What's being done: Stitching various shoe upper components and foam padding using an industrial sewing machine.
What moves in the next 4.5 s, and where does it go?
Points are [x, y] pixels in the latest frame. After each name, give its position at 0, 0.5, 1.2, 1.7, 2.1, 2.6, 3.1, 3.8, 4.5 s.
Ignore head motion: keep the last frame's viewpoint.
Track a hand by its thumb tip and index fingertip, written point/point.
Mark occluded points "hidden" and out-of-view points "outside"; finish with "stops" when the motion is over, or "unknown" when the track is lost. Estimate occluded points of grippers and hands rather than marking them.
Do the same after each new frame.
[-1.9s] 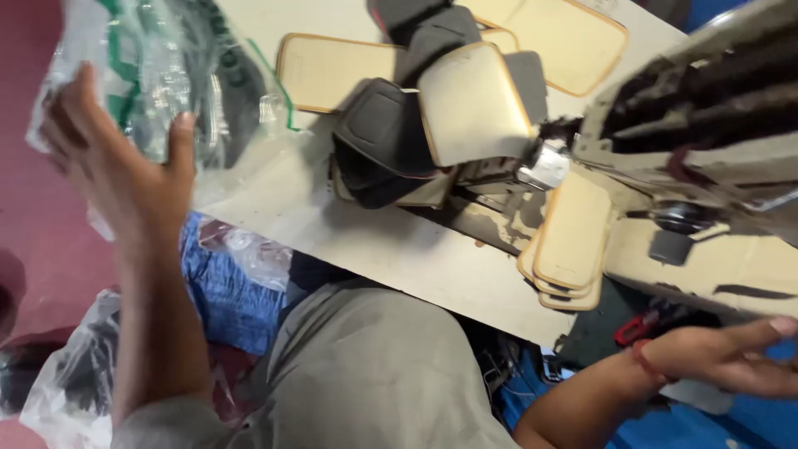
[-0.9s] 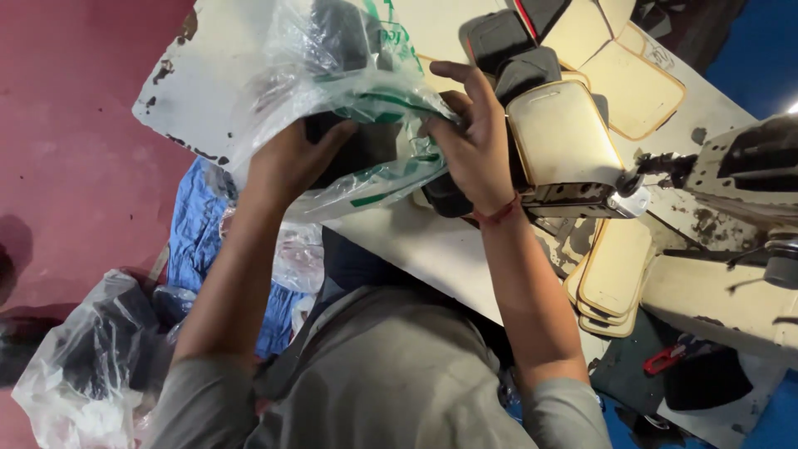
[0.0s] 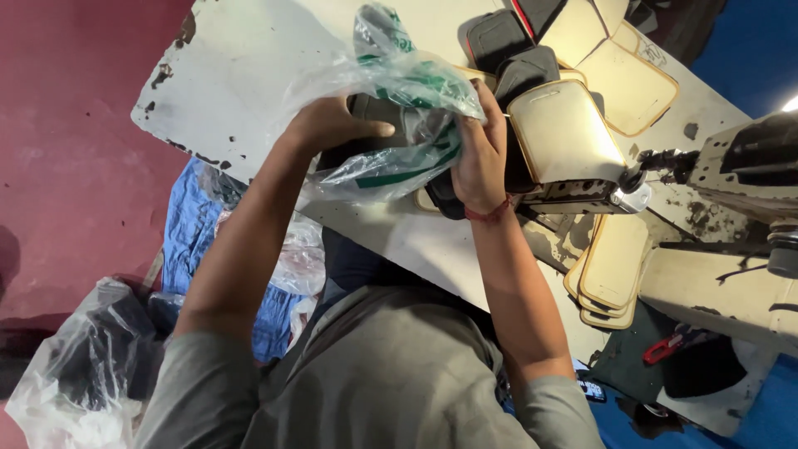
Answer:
clear plastic bag with green print: [393, 112] [404, 114] [409, 95] [406, 102] [399, 136] [223, 216] [348, 266] stops
stack of black fabric pieces: [372, 125] [402, 152] [420, 143] [429, 153] [183, 122] [286, 291] [510, 352] [494, 287] [485, 281]
left hand: [386, 137]/[370, 109] [402, 163]/[392, 136] [420, 164]/[434, 122] [398, 194]/[419, 136] [176, 184]/[132, 131] [258, 263]/[278, 228] [506, 333]/[522, 353] [482, 292]/[485, 252] [465, 257]/[465, 244]
right hand: [463, 109]/[462, 78] [446, 125]/[499, 96] [491, 111]/[489, 61] [511, 96]/[516, 47] [497, 113]/[503, 69] [309, 265]/[292, 249] [570, 391]/[530, 347] [509, 326]/[515, 300] [508, 333]/[510, 304]

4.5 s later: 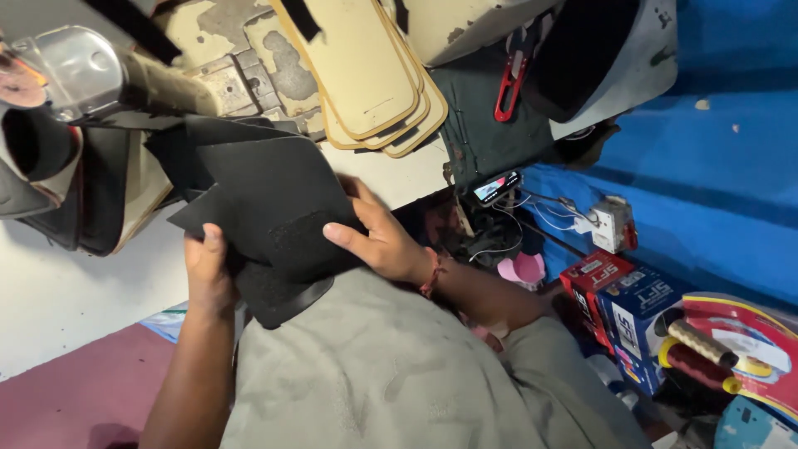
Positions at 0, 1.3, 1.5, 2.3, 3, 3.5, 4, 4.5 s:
stack of black fabric pieces: [264, 212] [239, 198] [238, 199] [251, 211] [248, 215] [234, 228] [264, 242] [269, 196]
left hand: [205, 226]/[229, 188] [247, 243]/[214, 192] [251, 241]/[215, 194] [263, 236]/[157, 167] [250, 233]/[205, 186] [180, 229]/[177, 210] [149, 299]/[221, 225] [273, 230]/[236, 212]
right hand: [331, 234]/[312, 199] [303, 227]/[298, 194] [303, 229]/[304, 200] [313, 242]/[311, 208] [307, 254]/[309, 195] [425, 152]/[427, 165] [373, 240]/[365, 194] [439, 208]/[416, 212]

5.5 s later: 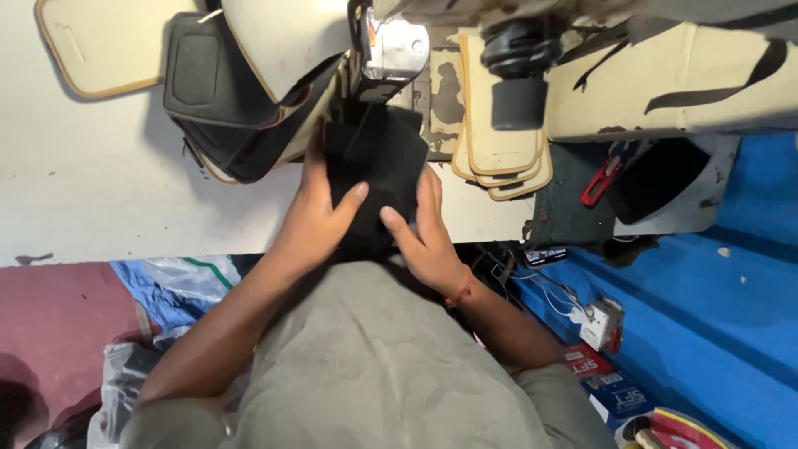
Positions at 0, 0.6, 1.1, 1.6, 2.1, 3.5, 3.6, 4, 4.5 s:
stack of black fabric pieces: [372, 175] [364, 179] [322, 237] stops
cream foam pad with tan edge: [501, 131] [493, 108] [407, 218] [356, 201] [350, 200] [306, 130] [303, 125] [304, 116] [306, 104]
single black fabric piece: hidden [370, 178] [375, 149] [375, 129] [409, 150] hidden hidden hidden hidden
left hand: [361, 186]/[321, 126] [365, 203]/[334, 170] [359, 196]/[371, 163] [332, 195]/[347, 162] [330, 193]/[347, 164] [285, 104]/[289, 65] [285, 98]/[291, 62] [286, 94]/[290, 54] [284, 103]/[288, 66]
right hand: [388, 210]/[411, 157] [491, 133]/[532, 109] [451, 230]/[457, 207] [412, 240]/[425, 202] [409, 241]/[421, 200] [596, 178]/[613, 199] [733, 156]/[795, 153] [732, 145]/outside [384, 204]/[372, 196]

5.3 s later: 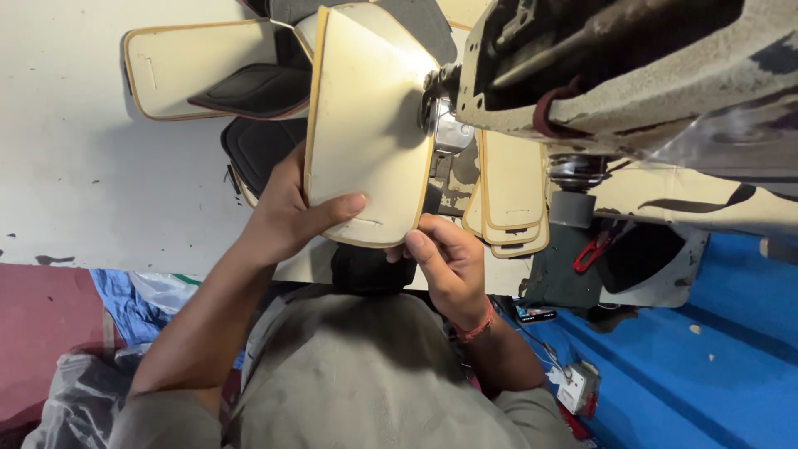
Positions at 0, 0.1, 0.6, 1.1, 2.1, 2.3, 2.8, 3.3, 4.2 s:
cream foam pad with tan edge: [372, 135] [372, 126] [373, 97] [368, 55] [314, 122] [319, 119] [326, 115] [329, 102] [352, 161]
left hand: [358, 200]/[357, 147] [360, 193]/[354, 131] [367, 156]/[373, 103] [365, 106]/[361, 52] [374, 173]/[375, 155] [376, 158]/[380, 149] [383, 137]/[392, 134] [382, 106]/[393, 110] [392, 181]/[434, 192]
right hand: [414, 236]/[396, 233] [415, 229]/[396, 229] [424, 191]/[405, 194] [421, 193]/[402, 190] [396, 245]/[389, 237] [393, 246]/[387, 237] [391, 246]/[385, 237] [390, 244]/[386, 235] [400, 252]/[398, 226]

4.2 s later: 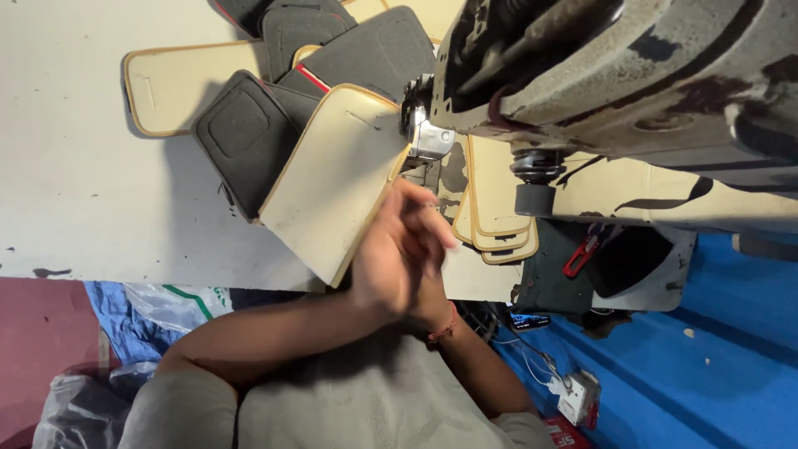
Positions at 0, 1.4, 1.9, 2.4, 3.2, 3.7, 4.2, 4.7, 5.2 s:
cream foam pad with tan edge: [337, 177] [367, 192] [363, 164] [360, 127] [355, 66] [364, 50] [371, 107] stops
pile of stitched black and cream shoe pieces: [287, 94] [287, 94] [287, 94] [287, 94] [287, 94] [287, 94] [287, 94] [273, 49] [162, 24]
left hand: [376, 194]/[416, 204] [367, 190]/[340, 111] [360, 204]/[311, 97] [351, 175]/[319, 96] [347, 112]/[309, 35] [351, 75]/outside [327, 119]/[243, 46] [289, 160]/[166, 79] [170, 132]/[57, 45]
right hand: [391, 264]/[388, 239] [406, 274]/[380, 272] [411, 253]/[393, 258] [411, 221]/[398, 227] [446, 201]/[446, 198] [682, 229]/[727, 229] [702, 228]/[734, 225] [475, 27]/outside [338, 5]/outside

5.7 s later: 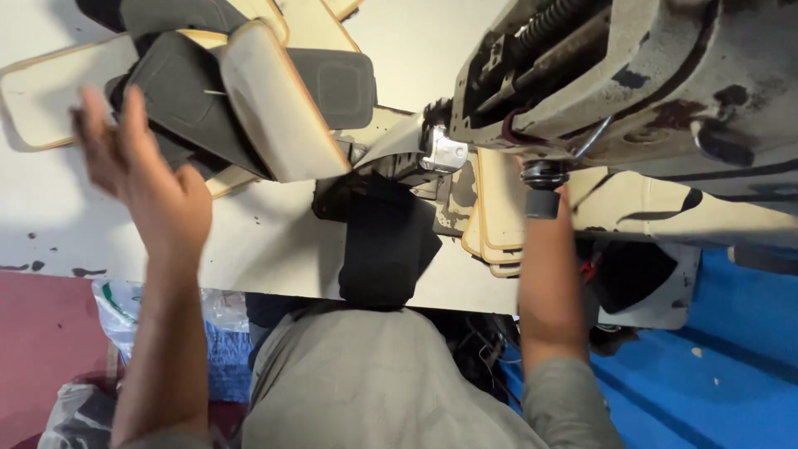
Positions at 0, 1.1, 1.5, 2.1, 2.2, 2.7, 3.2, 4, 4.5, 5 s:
cream foam pad with tan edge: [503, 202] [503, 214] [501, 213] [472, 227] [468, 238] [399, 262] [389, 259] [385, 255] [375, 226] [381, 212]
single black fabric piece: hidden [397, 261] [398, 253] [393, 256] [392, 256] [362, 296] hidden hidden hidden hidden
left hand: [188, 176]/[166, 110] [392, 242]/[392, 213] [391, 238]/[397, 213] [386, 237]/[391, 212] [386, 236]/[391, 211] [373, 240]/[383, 219] [368, 236]/[380, 213] [366, 233]/[368, 207] [360, 198]/[351, 171] [365, 182]/[356, 151]
right hand: [527, 123]/[516, 111] [490, 247]/[541, 231] [534, 237]/[544, 233] [477, 256]/[510, 235] [491, 257]/[513, 244] [436, 285]/[435, 276] [428, 292]/[427, 283] [422, 289]/[426, 283] [420, 255]/[417, 257] [448, 253]/[448, 246]

